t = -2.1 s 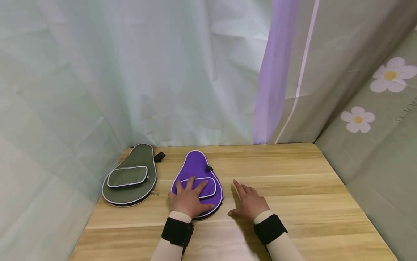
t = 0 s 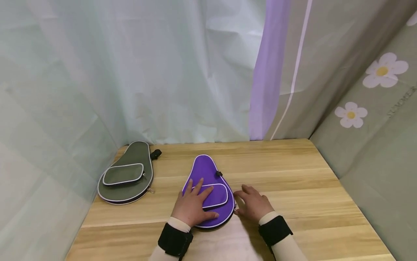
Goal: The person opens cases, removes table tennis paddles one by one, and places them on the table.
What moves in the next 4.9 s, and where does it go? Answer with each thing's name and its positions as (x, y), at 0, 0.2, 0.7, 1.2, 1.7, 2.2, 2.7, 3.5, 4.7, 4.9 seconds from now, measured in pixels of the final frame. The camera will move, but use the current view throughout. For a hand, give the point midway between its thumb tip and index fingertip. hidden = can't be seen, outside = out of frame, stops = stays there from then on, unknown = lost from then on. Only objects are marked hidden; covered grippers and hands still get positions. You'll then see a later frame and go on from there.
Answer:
purple paddle case: (208, 194) (208, 194) (208, 194) (207, 193) (208, 195) (208, 193) (211, 194) (213, 196) stops
left hand: (208, 201) (208, 203) (207, 203) (206, 206) (206, 206) (208, 205) (213, 203) (193, 196) (198, 200) (200, 200)
right hand: (227, 205) (229, 205) (230, 210) (229, 213) (230, 217) (229, 219) (232, 224) (234, 226) (239, 223) (239, 225)

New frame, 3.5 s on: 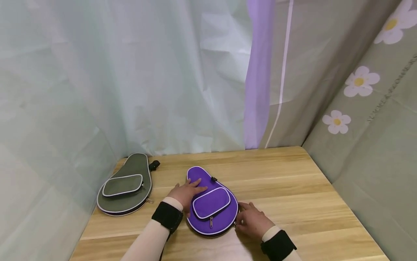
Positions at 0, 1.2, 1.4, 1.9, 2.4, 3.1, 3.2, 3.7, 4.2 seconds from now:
left hand: (191, 203) (196, 206) (197, 207) (201, 208) (198, 205) (200, 207) (201, 207) (205, 207) (206, 207)

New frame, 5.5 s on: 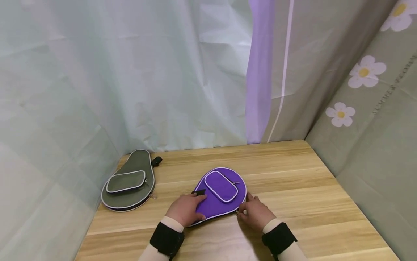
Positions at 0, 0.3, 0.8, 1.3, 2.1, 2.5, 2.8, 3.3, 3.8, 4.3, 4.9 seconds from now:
left hand: (199, 208) (205, 209) (210, 211) (213, 210) (216, 207) (217, 206) (209, 218) (212, 217) (214, 215) (215, 213) (217, 210)
right hand: (233, 218) (236, 215) (236, 216) (234, 216) (231, 217) (229, 220) (228, 222) (229, 220) (230, 223) (229, 229) (230, 235)

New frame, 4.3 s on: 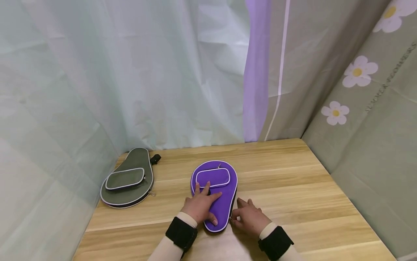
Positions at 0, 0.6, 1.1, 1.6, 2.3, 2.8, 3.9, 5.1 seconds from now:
left hand: (213, 209) (215, 206) (216, 206) (215, 205) (215, 203) (213, 200) (216, 205) (233, 212)
right hand: (226, 225) (228, 230) (225, 235) (221, 237) (212, 238) (204, 235) (230, 206) (226, 212)

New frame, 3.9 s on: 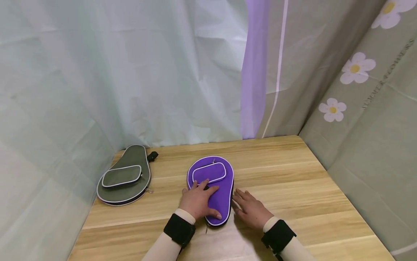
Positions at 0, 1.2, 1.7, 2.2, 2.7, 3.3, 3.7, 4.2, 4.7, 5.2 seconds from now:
purple paddle case: (212, 188) (213, 190) (210, 188) (208, 190) (204, 193) (196, 196) (192, 197) stops
left hand: (213, 202) (230, 209) (220, 204) (212, 204) (198, 201) (186, 209) (186, 213) (190, 210) (192, 208) (190, 205)
right hand: (226, 203) (222, 209) (221, 210) (222, 211) stops

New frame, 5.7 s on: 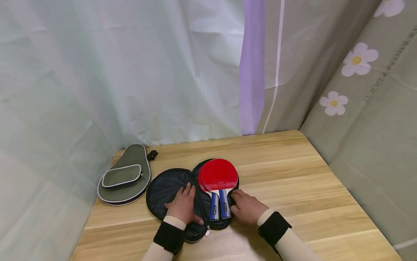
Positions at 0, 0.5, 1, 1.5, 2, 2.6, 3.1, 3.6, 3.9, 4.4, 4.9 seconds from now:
red table tennis paddle: (221, 181) (221, 182) (220, 183) (220, 183) (222, 180) (241, 172) (263, 167) (277, 164) (284, 162) (288, 158) (291, 155)
right hand: (225, 203) (218, 205) (217, 206) (217, 204) (220, 203) (238, 194) (259, 188) (271, 184) (278, 181) (282, 177) (284, 175)

